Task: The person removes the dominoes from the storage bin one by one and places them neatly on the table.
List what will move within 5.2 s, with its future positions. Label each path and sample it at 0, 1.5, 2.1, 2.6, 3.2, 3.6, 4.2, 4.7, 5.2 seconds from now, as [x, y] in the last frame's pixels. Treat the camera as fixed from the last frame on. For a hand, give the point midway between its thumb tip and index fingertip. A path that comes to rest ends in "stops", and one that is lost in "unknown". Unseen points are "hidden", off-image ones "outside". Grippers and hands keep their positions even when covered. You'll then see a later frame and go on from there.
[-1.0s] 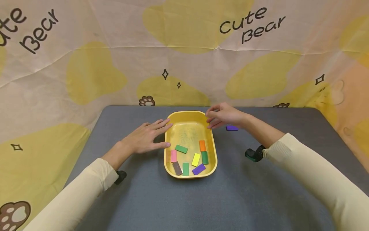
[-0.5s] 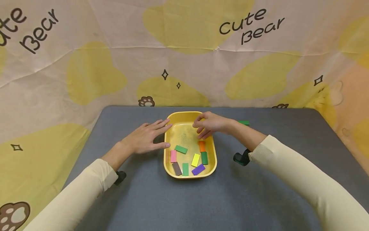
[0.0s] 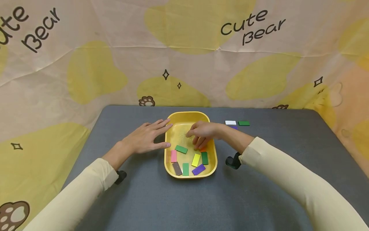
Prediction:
light green domino: [182, 150] [175, 144] [171, 141] [172, 144] [172, 144] [172, 143] [181, 131] [196, 118] [216, 114]
right hand: [186, 136] [173, 138] [170, 139] [168, 141] [168, 140] [169, 139] [178, 127] [193, 115] [217, 113]

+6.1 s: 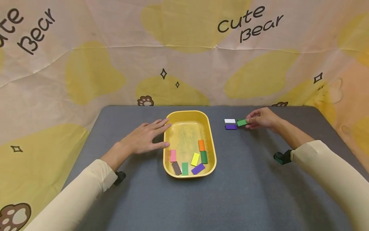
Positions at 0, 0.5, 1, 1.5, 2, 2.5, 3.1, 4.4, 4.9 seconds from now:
right hand: [245, 120] [246, 124] [247, 125] [249, 124] [250, 124] [236, 109] [194, 115] [174, 143] [169, 147]

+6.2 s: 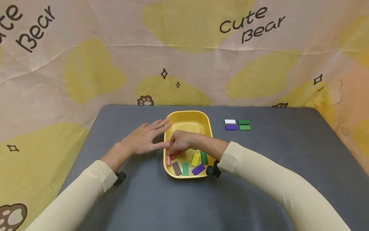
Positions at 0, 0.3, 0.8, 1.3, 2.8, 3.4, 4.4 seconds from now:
pink domino: [169, 160] [169, 161] [175, 156] [190, 138] [231, 131] [233, 134] [234, 134]
right hand: [166, 155] [166, 155] [172, 150] [188, 134] [233, 130] [236, 133] [237, 136]

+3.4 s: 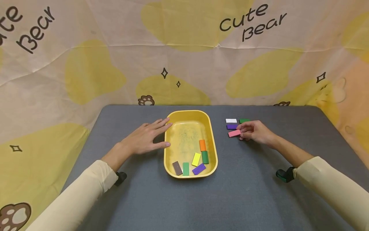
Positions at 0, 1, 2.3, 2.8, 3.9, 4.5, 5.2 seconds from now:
orange domino: [202, 145] [202, 145] [202, 145] [202, 145] [202, 145] [197, 145] [188, 146]
right hand: [237, 133] [238, 135] [238, 134] [219, 124] [191, 135] [186, 136] [179, 133]

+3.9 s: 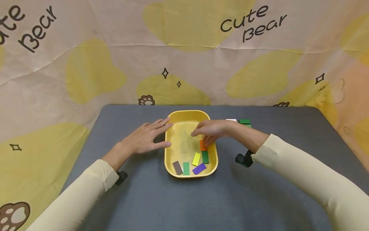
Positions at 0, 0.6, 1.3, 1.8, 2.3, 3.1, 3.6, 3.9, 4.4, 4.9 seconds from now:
orange domino: [203, 145] [198, 145] [189, 146] [180, 149] [174, 151] [170, 152] [170, 153] [170, 153] [176, 150] [183, 137]
right hand: [192, 135] [187, 135] [180, 133] [174, 136] [170, 144] [167, 148] [168, 149] [166, 149] [172, 145] [182, 137]

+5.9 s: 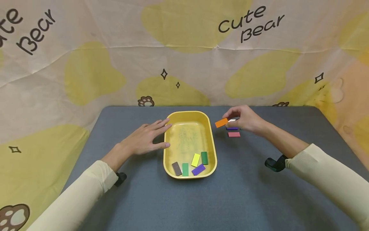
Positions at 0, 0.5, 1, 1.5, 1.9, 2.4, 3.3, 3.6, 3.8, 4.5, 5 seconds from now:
orange domino: [221, 123] [239, 127] [246, 131] [248, 133] [248, 134] [248, 134] [248, 134] [247, 134] [248, 134] hidden hidden
right hand: [222, 123] [240, 128] [248, 131] [250, 134] [250, 134] [250, 135] [250, 136] [250, 134] [248, 128] [205, 127] [182, 142]

